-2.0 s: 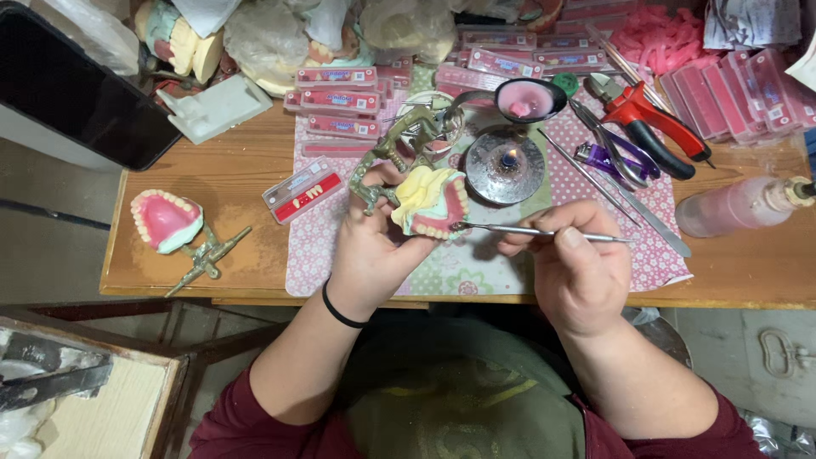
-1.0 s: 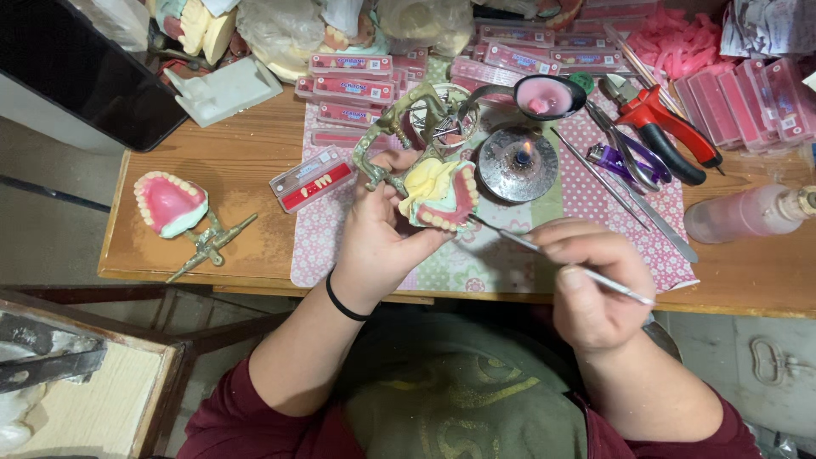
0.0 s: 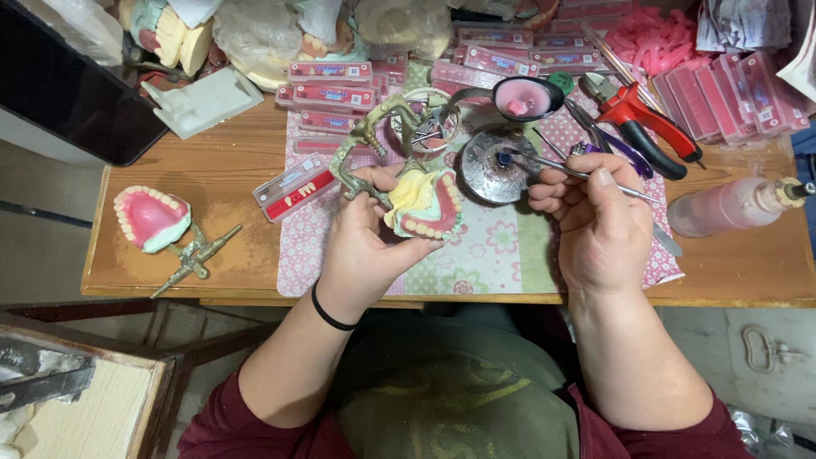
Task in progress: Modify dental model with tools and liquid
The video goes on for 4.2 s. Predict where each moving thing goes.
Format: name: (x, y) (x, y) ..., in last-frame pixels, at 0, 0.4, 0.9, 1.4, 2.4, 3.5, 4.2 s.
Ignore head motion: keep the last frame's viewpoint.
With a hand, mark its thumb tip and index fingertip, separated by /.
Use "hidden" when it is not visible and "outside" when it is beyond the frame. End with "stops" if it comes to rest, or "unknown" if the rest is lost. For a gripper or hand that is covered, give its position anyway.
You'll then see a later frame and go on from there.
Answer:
lower denture model on metal articulator: (425, 203) (424, 205) (424, 205) (423, 205) (424, 205) (414, 199) (425, 228)
metal wax knife with pointed end: (580, 175) (578, 175) (540, 255) (531, 274) (525, 270) (572, 214) (505, 215)
left hand: (439, 241)/(392, 188) (439, 242)/(390, 188) (441, 243)/(390, 197) (434, 243)/(386, 197) (436, 244)/(389, 171) (424, 239)/(387, 186) (437, 275)/(405, 201)
right hand: (603, 171)/(577, 163) (601, 173)/(577, 164) (545, 264)/(522, 249) (529, 287)/(505, 265) (526, 282)/(503, 260) (559, 225)/(541, 210) (429, 276)/(492, 242)

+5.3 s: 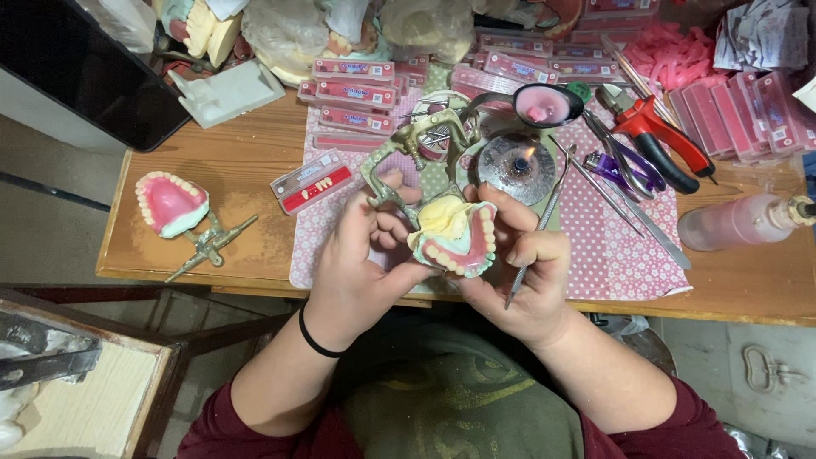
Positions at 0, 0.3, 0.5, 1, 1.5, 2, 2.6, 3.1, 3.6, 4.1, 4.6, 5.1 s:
lower denture model on metal articulator: (453, 235) (451, 235) (449, 234) (440, 210) (437, 194) (435, 195) (433, 195) (433, 194) (431, 193) (433, 204) (450, 225) (441, 232)
metal wax knife with pointed end: (539, 229) (538, 230) (535, 229) (584, 225) (596, 192) (553, 253) (530, 266) (534, 261) (647, 162) (593, 210) (524, 215) (521, 224)
left hand: (442, 259)/(395, 180) (437, 261)/(394, 176) (440, 278)/(401, 173) (434, 252)/(388, 167) (429, 235)/(381, 169) (432, 230)/(389, 169) (430, 233)/(386, 171) (426, 236)/(382, 170) (426, 234)/(387, 165) (429, 247)/(392, 192) (434, 277)/(391, 252) (419, 255)/(415, 219)
right hand: (448, 276)/(511, 259) (447, 275)/(510, 258) (446, 274)/(506, 257) (558, 239)/(550, 199) (607, 184)/(585, 174) (561, 272)/(533, 253) (529, 287)/(504, 254) (533, 279)/(511, 250) (647, 156)/(637, 147) (559, 222)/(572, 218) (461, 277)/(512, 230) (460, 291)/(498, 225)

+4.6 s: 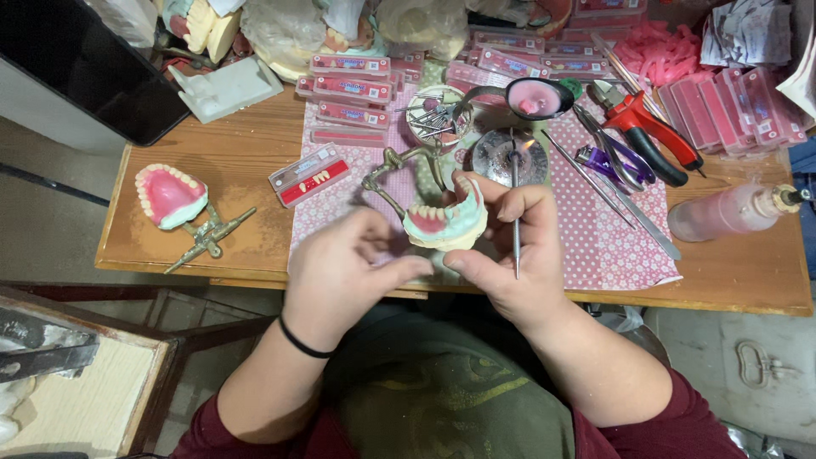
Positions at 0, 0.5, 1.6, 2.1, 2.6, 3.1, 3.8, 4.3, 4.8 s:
lower denture model on metal articulator: (445, 215) (435, 222) (452, 200) stops
metal wax knife with pointed end: (515, 204) (513, 213) (623, 128) (621, 128) (624, 137) (601, 162) (570, 230) (552, 237) (553, 238)
left hand: (429, 268)/(388, 244) (415, 245)/(411, 209) (444, 224)/(422, 191) (445, 229)/(421, 194) (443, 225)/(422, 194) stops
right hand: (455, 264)/(504, 219) (454, 278)/(490, 214) (639, 116)/(616, 114) (638, 119)/(610, 112) (650, 127)/(617, 124) (621, 151)/(592, 151) (581, 228)/(552, 220) (556, 241)/(531, 229) (556, 243)/(536, 228)

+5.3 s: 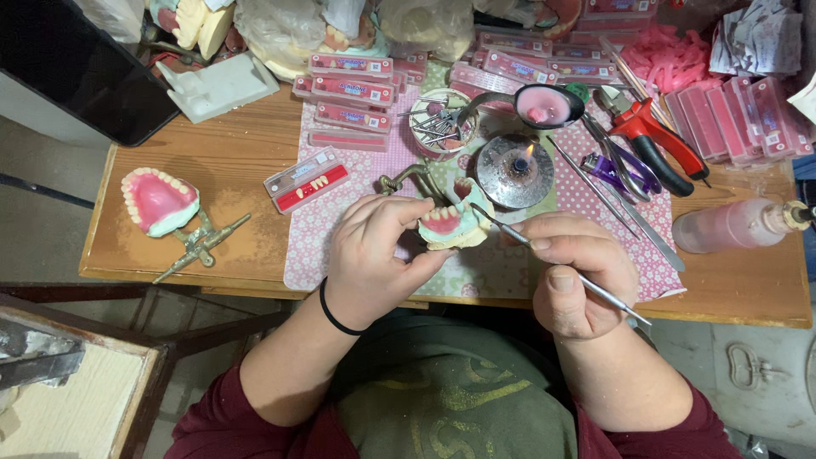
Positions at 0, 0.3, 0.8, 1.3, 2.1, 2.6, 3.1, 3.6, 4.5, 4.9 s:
metal wax knife with pointed end: (561, 264) (558, 267) (664, 164) (624, 193) (589, 217) stops
long double-ended metal spatula: (593, 187) (593, 187) (593, 187) (593, 187) (598, 191) (640, 206) (545, 305) (533, 309) (527, 311) (521, 313)
left hand: (445, 237)/(429, 204) (445, 237)/(430, 204) (446, 238)/(423, 206) (445, 245)/(422, 210) (440, 242)/(424, 217) (439, 245)/(429, 215) stops
right hand: (561, 273)/(542, 252) (554, 275)/(535, 251) (657, 151)/(642, 143) (606, 234)/(618, 183) (629, 222)/(629, 203) (655, 222)/(642, 214) (473, 264)/(494, 272) (467, 260)/(483, 272) (466, 255)/(477, 267) (464, 253)/(473, 270)

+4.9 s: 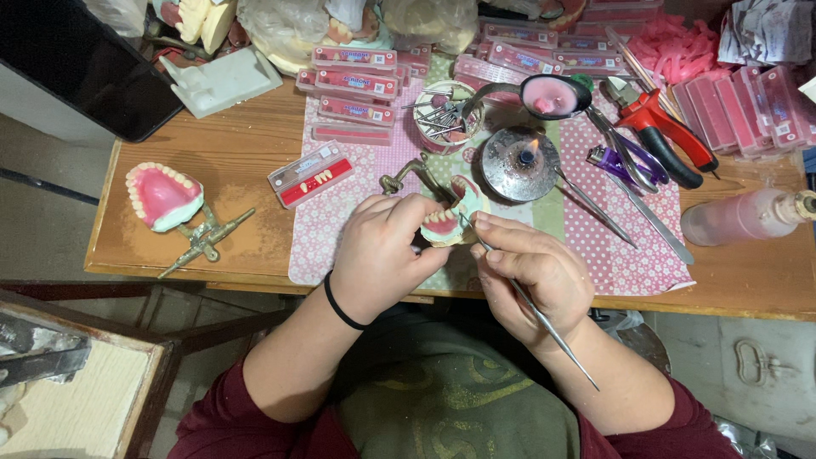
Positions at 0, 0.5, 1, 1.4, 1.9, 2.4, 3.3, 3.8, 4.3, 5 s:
long double-ended metal spatula: (530, 302) (533, 301) (533, 301) (534, 298) (531, 300) (533, 303) (551, 289) (563, 273) (562, 266) (566, 266)
right hand: (471, 244)/(481, 261) (471, 249)/(489, 261) (471, 247)/(489, 262) (478, 244)/(491, 258) (470, 247)/(488, 262) (472, 248)/(488, 262) (480, 244)/(498, 256) (486, 238)/(504, 247) (489, 236)/(510, 243) (493, 237)/(518, 242)

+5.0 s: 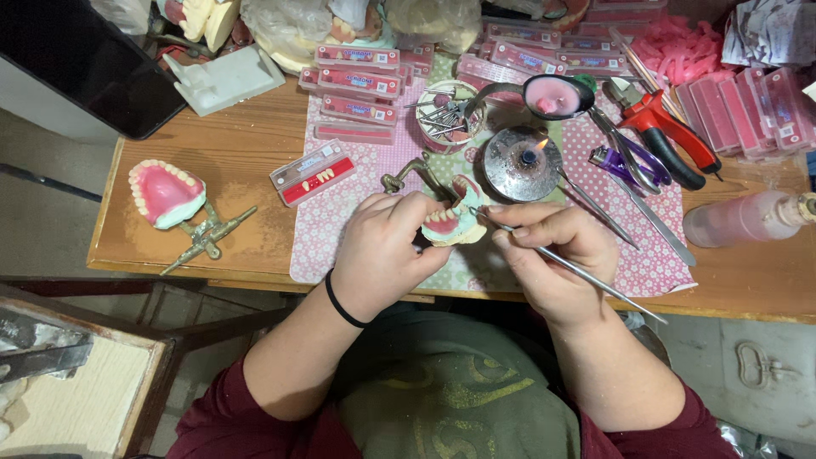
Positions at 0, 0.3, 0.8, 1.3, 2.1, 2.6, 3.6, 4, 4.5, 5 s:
lower denture model on metal articulator: (453, 212) (457, 212) (456, 214) (457, 213) (456, 212) (449, 212) (425, 233) (412, 259) (428, 267) (437, 278)
long double-ended metal spatula: (567, 265) (666, 224) (708, 114) (693, 99) (631, 168) (603, 196) stops
left hand: (450, 235)/(437, 212) (447, 236)/(438, 216) (446, 241)/(437, 214) (443, 242)/(435, 214) (452, 241)/(436, 213) (446, 245)/(436, 212) (407, 248)/(420, 221) (381, 261)/(402, 252) (387, 246)/(410, 239) (216, 233)/(118, 186)
right hand: (495, 236)/(520, 241) (580, 178)/(613, 186) (614, 99)/(642, 102) (624, 88)/(648, 91) (641, 197)/(658, 191) (623, 194)/(626, 183) (460, 250)/(470, 221) (473, 210)/(444, 188) (468, 183)/(434, 196) (467, 185)/(437, 211)

